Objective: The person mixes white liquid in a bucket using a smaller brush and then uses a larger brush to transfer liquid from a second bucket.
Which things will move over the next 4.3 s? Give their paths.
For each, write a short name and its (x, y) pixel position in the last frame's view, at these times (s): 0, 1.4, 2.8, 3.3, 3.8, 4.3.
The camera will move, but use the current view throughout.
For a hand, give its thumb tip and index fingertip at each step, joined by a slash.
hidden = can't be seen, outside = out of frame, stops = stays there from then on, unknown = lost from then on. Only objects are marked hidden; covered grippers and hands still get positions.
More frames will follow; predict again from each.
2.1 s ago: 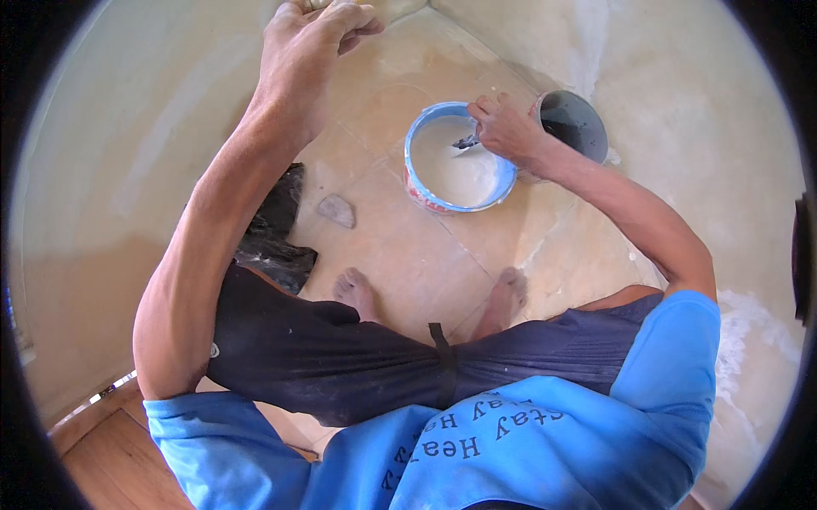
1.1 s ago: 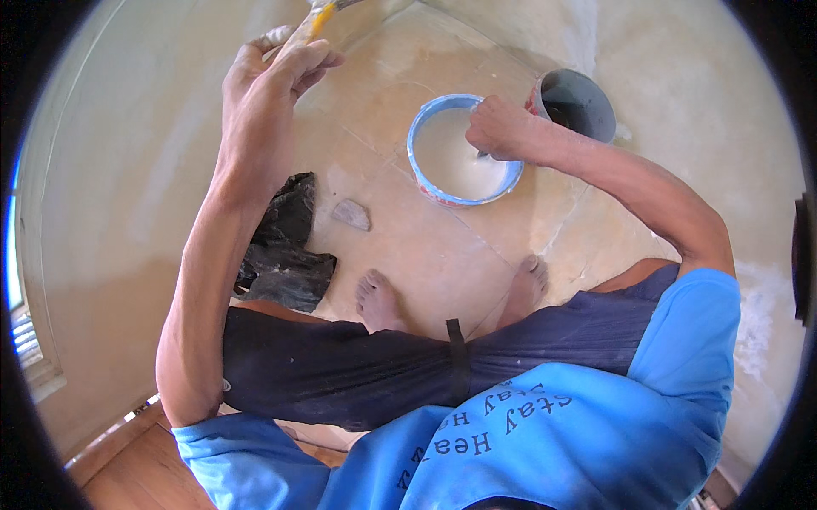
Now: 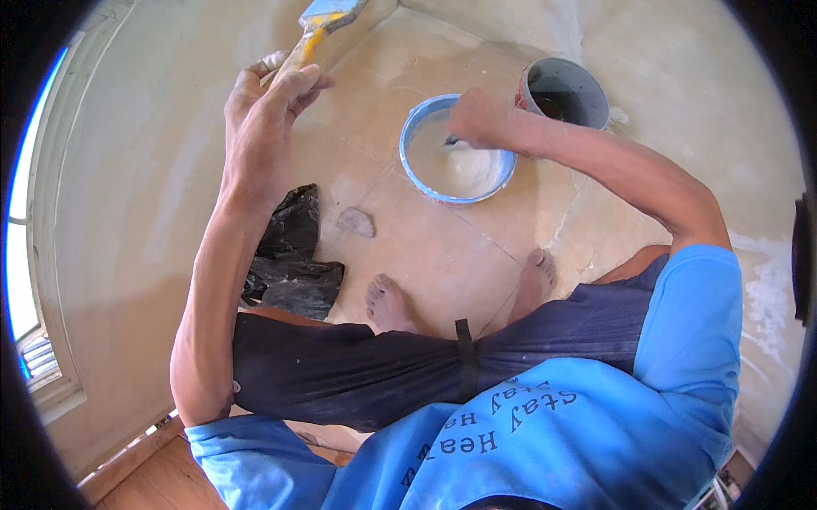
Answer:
small black-handled stirring brush: (452, 140) (482, 158) (480, 149) (463, 130) (459, 145) (482, 159)

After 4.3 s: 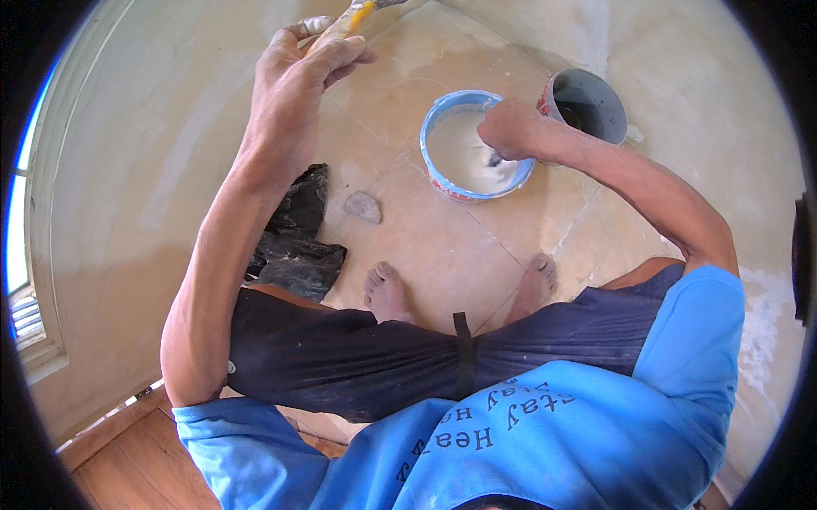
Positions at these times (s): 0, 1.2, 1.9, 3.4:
small black-handled stirring brush: (495, 158) (471, 137) (496, 156) (486, 107)
right hand: (501, 137)/(503, 134) (491, 131)/(495, 130) (500, 134)/(504, 132) (504, 111)/(504, 110)

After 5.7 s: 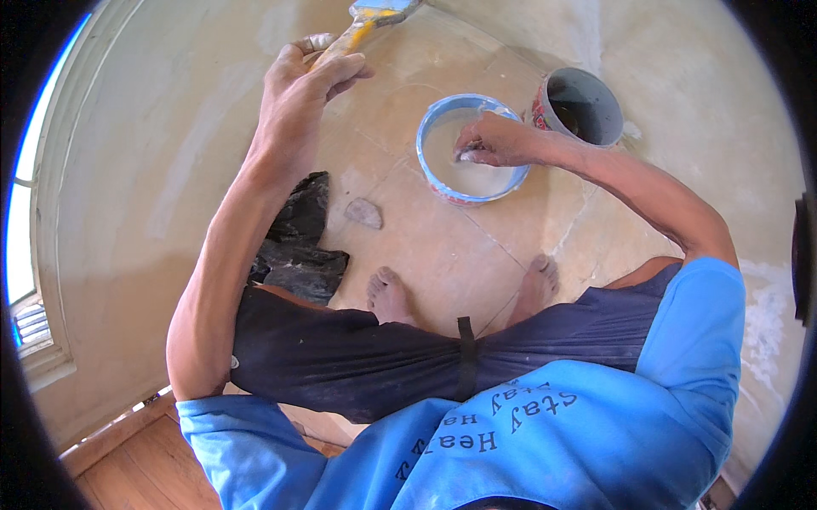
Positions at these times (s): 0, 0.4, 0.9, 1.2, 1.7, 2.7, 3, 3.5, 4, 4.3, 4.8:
large yellow-handled paintbrush: (366, 23) (364, 20) (365, 20) (364, 23) (364, 21) (367, 21) (366, 19) (359, 14) (362, 16) (354, 28) (339, 33)
small black-handled stirring brush: (463, 152) (459, 124) (460, 149) (457, 138) (457, 123) (468, 152) (462, 128) (471, 119) (471, 129) (480, 134) (475, 129)
right hand: (472, 157)/(460, 153) (461, 128)/(455, 121) (468, 152)/(455, 149) (461, 144)/(453, 142) (467, 121)/(457, 119) (470, 153)/(469, 155) (465, 132)/(460, 130) (474, 124)/(467, 120) (476, 131)/(470, 131) (487, 136)/(478, 134) (481, 131)/(474, 129)

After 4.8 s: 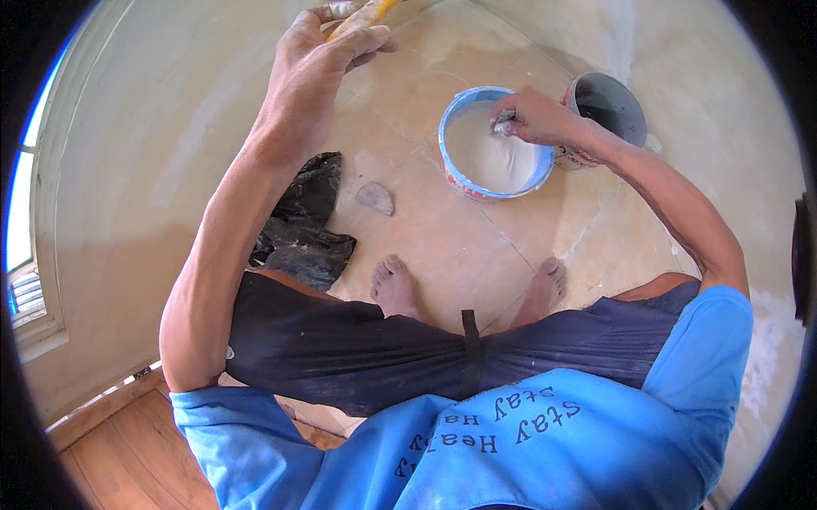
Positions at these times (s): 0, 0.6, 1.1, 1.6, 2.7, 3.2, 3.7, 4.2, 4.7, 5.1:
large yellow-handled paintbrush: (377, 8) (389, 6) (393, 5) (395, 6) (392, 9) (391, 13) (390, 17) (389, 21) (397, 6) (399, 7)
small black-handled stirring brush: (499, 124) (496, 114) (481, 120) (490, 132) (513, 119) (541, 78) (542, 81) (530, 87) (514, 169) (494, 115)
left hand: (380, 22)/(367, 20) (383, 26)/(370, 21) (386, 28)/(370, 22) (389, 29)/(373, 21) (396, 31)/(374, 22) (397, 26)/(377, 17) (402, 29)/(378, 14) (403, 34)/(376, 17) stops
right hand: (505, 127)/(498, 124) (504, 118)/(494, 114) (489, 121)/(480, 118) (496, 125)/(490, 129) (534, 89)/(525, 95) (577, 44)/(561, 47) (572, 56)/(559, 53) (549, 71)/(538, 70) (524, 160)/(509, 160) (503, 118)/(493, 112)

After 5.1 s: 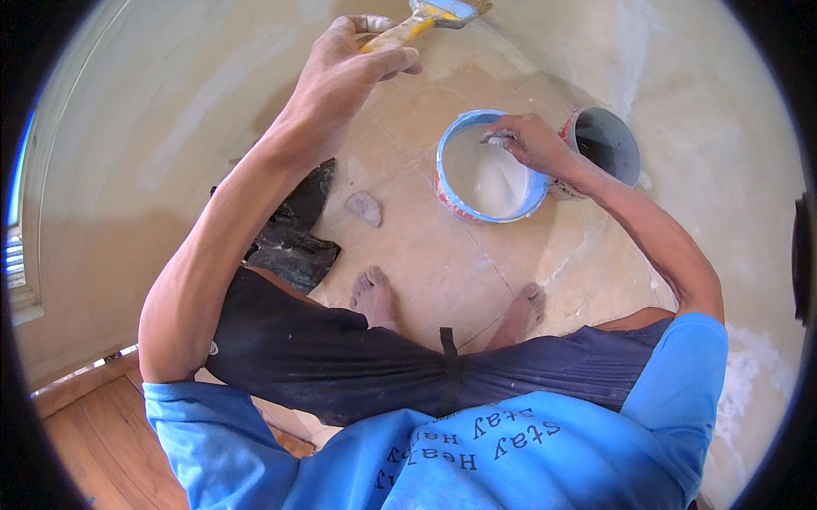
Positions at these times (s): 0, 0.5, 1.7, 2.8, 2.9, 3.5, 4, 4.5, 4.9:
small black-handled stirring brush: (493, 138) (478, 151) (484, 133) (498, 140) (505, 154) (496, 164) (497, 165) (486, 163) (497, 149)
right hand: (502, 141)/(493, 135) (486, 152)/(476, 144) (489, 140)/(485, 135) (502, 145)/(502, 140) (508, 158)/(510, 155) (503, 165)/(502, 166) (502, 164)/(499, 161) (491, 162)/(491, 161) (501, 143)/(505, 152)

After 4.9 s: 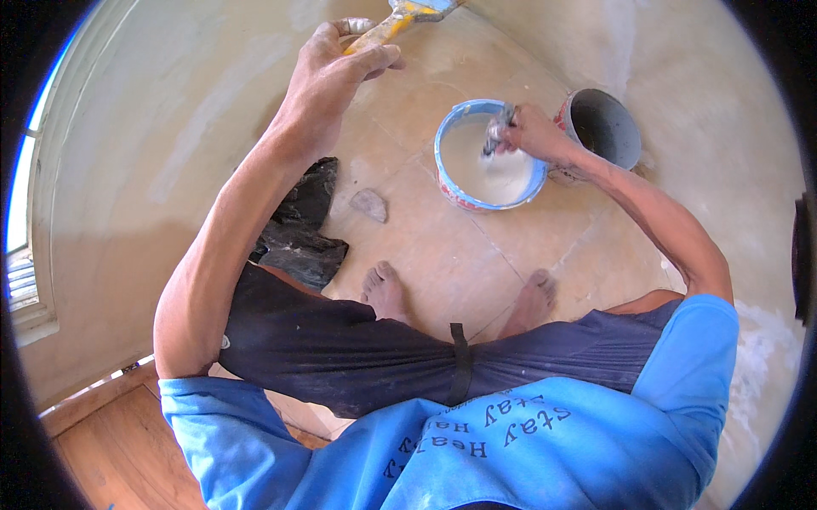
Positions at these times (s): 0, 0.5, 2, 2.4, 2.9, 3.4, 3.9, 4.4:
small black-handled stirring brush: (494, 138) (505, 147) (511, 129) (498, 151) (500, 153) (509, 147) (512, 141) (506, 134)
right hand: (498, 132)/(503, 140) (505, 143)/(511, 146) (511, 128)/(516, 136) (501, 141)/(507, 150) (502, 142)/(506, 147) (510, 145)/(515, 149) (513, 138)/(523, 142) (509, 128)/(517, 139)

